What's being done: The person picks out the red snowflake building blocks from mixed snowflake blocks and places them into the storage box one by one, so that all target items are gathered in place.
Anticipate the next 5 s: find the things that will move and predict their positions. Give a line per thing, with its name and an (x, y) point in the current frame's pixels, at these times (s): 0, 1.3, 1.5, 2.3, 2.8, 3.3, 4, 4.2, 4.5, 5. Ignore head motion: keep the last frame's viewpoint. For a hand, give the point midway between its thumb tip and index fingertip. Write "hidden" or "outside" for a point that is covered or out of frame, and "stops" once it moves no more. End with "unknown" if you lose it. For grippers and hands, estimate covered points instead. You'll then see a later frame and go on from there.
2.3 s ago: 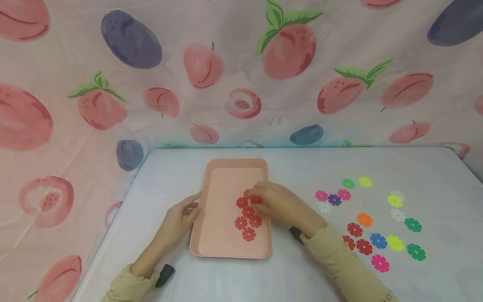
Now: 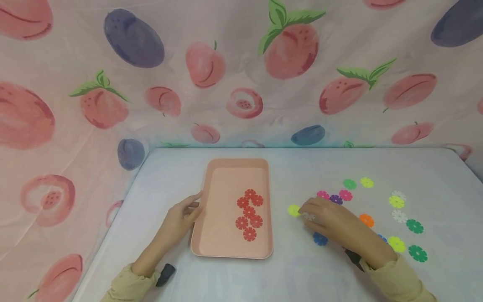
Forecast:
red snowflake block: (348, 244) (348, 244) (348, 244) (348, 244) (348, 244) (347, 241) (345, 234) (344, 233) (341, 232) (334, 228)
right hand: (304, 220) (332, 236) (335, 238) (342, 245) (343, 248) (341, 247) (342, 238) (341, 237) (339, 234) (332, 230)

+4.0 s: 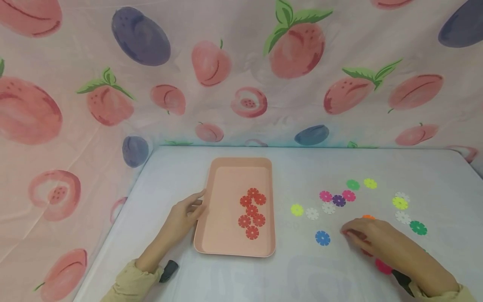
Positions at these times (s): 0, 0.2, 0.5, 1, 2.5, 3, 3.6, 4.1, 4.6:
red snowflake block: (348, 234) (347, 233) (344, 232) (337, 228) (302, 219) (290, 217) (280, 217) (271, 215) (261, 213)
right hand: (345, 238) (344, 237) (342, 234) (334, 230) (299, 220) (289, 218) (278, 219) (270, 217) (261, 214)

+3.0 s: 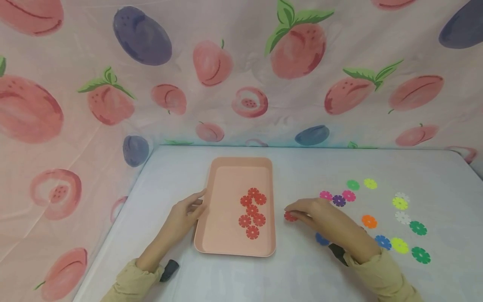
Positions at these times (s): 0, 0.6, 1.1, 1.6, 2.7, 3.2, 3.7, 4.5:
red snowflake block: (291, 216) (280, 217) (272, 215) (261, 213) (245, 209) (241, 206) (240, 209) (238, 211)
right hand: (289, 218) (278, 219) (270, 217) (262, 214) (243, 211) (239, 210) stops

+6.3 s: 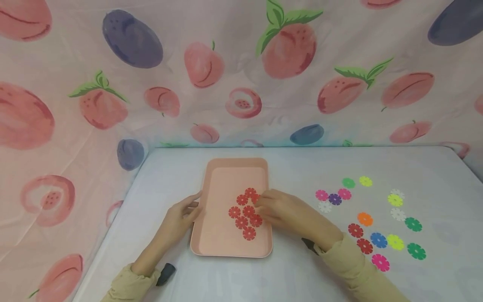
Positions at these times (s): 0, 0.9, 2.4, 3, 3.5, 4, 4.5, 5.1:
right hand: (259, 216) (285, 218) (325, 221) (335, 225) (342, 232) (347, 234) stops

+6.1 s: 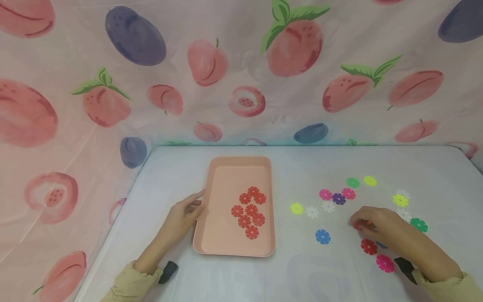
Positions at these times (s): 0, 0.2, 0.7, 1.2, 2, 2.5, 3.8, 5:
red snowflake block: (360, 224) (356, 222) (347, 219) (336, 214) (320, 208) (307, 203) (281, 193) (265, 185)
right hand: (353, 232) (349, 229) (341, 227) (331, 221) (315, 213) (302, 209) (277, 200) (262, 190)

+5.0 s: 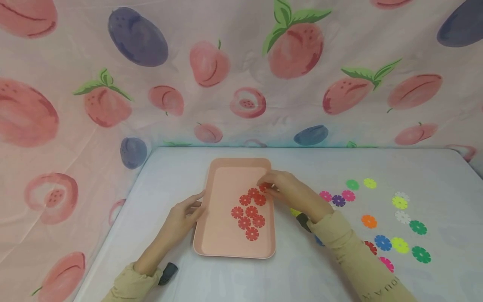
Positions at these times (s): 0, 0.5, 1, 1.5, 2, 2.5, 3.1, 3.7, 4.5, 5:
red snowflake block: (265, 186) (260, 183) stops
right hand: (262, 191) (257, 187) (254, 187) (253, 186) (252, 186) (251, 187) (256, 191) (264, 195) (275, 203) (287, 210)

